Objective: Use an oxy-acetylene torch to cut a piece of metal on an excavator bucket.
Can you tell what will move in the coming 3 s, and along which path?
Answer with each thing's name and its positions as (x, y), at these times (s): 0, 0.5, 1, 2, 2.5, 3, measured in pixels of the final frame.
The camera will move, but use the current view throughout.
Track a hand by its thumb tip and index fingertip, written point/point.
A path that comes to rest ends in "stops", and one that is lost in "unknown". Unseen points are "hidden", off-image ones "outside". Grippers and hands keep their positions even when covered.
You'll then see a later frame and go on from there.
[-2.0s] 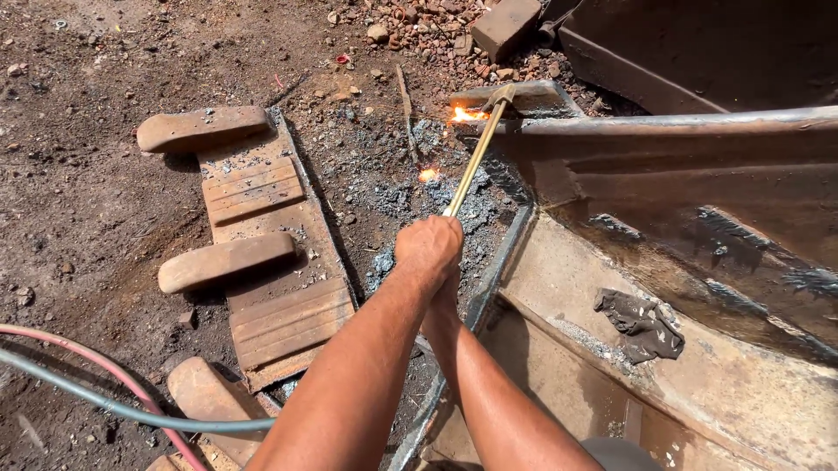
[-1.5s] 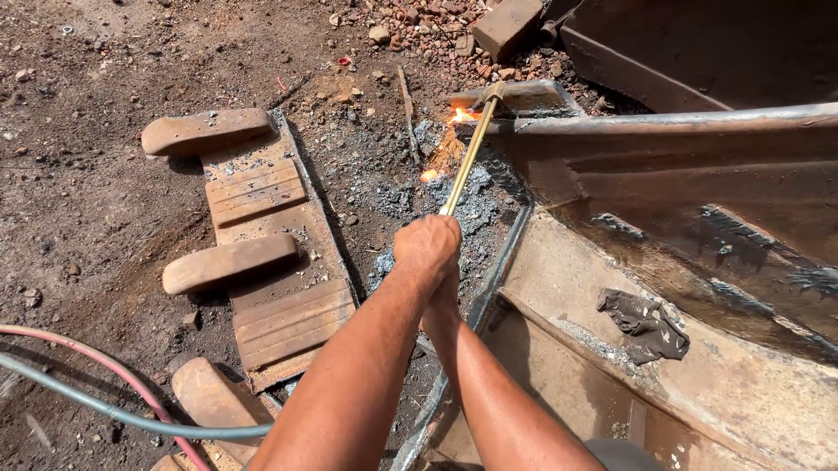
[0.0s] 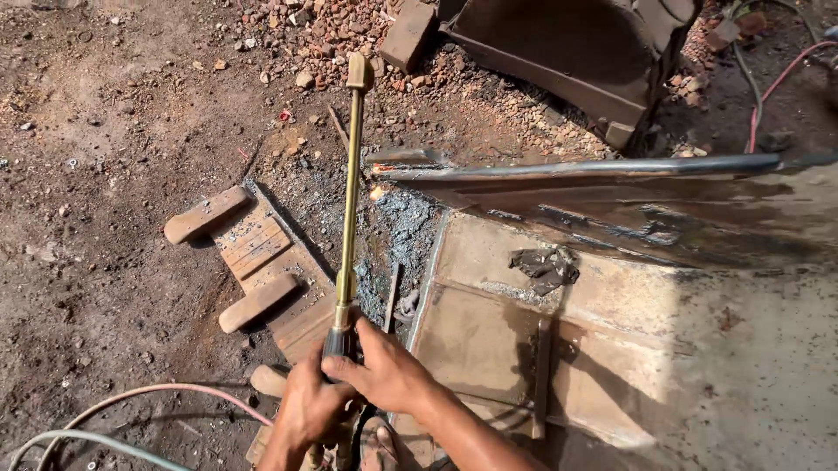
brass oxy-acetylene cutting torch: (346, 281) (382, 298) (383, 265) (442, 230) (458, 233) (375, 112)
left hand: (354, 381)/(340, 346) (385, 403)/(357, 362) (413, 344)/(380, 320) (462, 265)/(433, 263) (477, 271)/(463, 265) (345, 204)/(324, 176)

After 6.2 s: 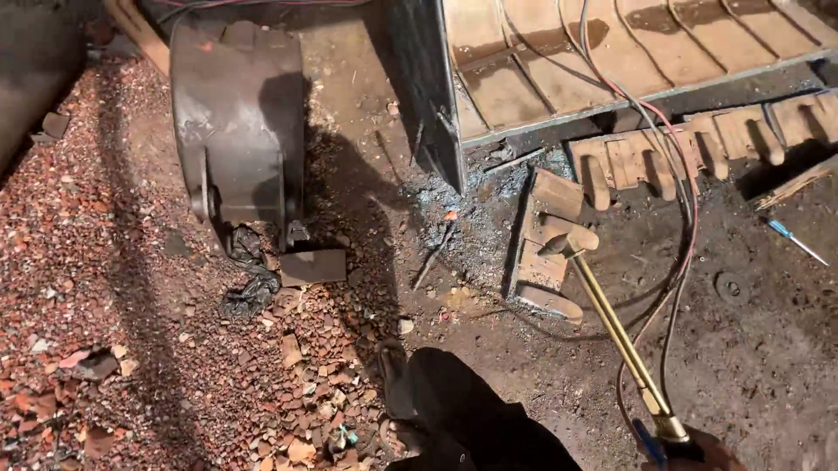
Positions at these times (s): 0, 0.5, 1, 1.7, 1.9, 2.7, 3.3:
brass oxy-acetylene cutting torch: (631, 360) (489, 288) (455, 189) (430, 204) stops
right hand: (658, 432)/(653, 404) (490, 333)/(493, 323) (432, 208)/(436, 202) (414, 218)/(416, 215) stops

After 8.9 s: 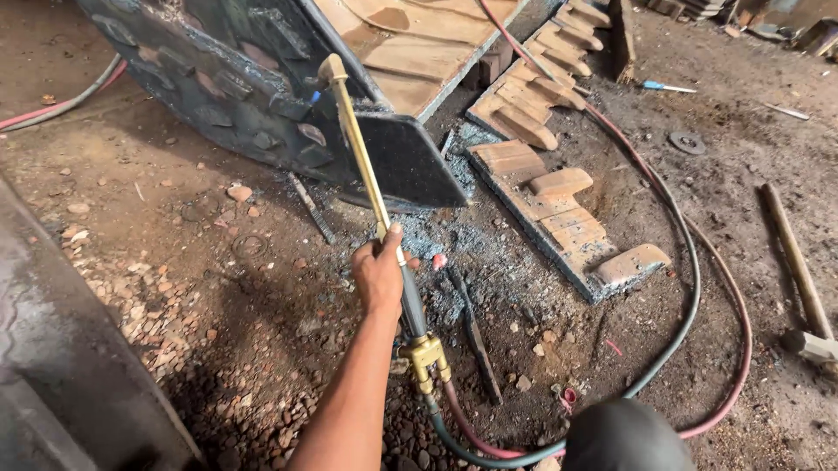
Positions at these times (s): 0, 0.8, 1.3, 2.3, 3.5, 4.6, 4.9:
brass oxy-acetylene cutting torch: (385, 233) (451, 241) stops
left hand: (394, 225)/(397, 246) (470, 236)/(443, 262) (461, 240)/(448, 257) (469, 239)/(458, 248) (432, 330)/(434, 330) (463, 252)/(454, 253) (465, 252)/(457, 254)

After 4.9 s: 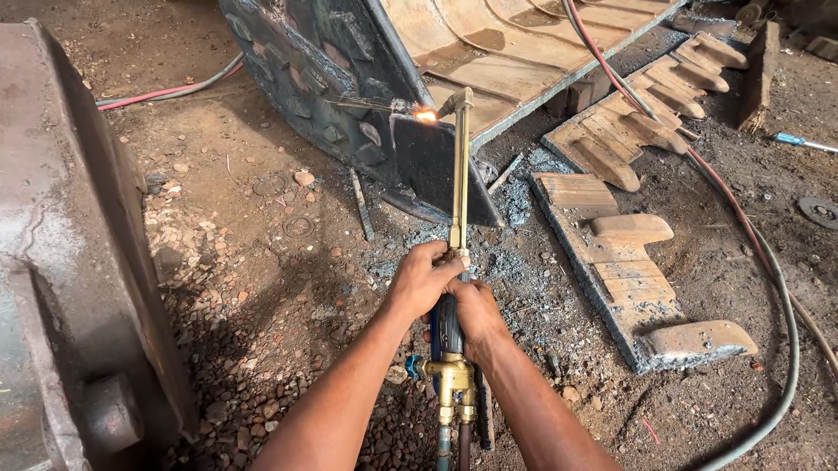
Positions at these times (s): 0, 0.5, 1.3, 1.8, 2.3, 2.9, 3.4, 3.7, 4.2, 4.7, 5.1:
left hand: (465, 263)/(459, 264) (465, 261)/(459, 264) (468, 258)/(462, 260) (467, 257)/(461, 261) (468, 255)/(461, 256) (350, 186)/(351, 190) (342, 221)/(341, 223) (464, 243)/(449, 253) (474, 249)/(462, 253) stops

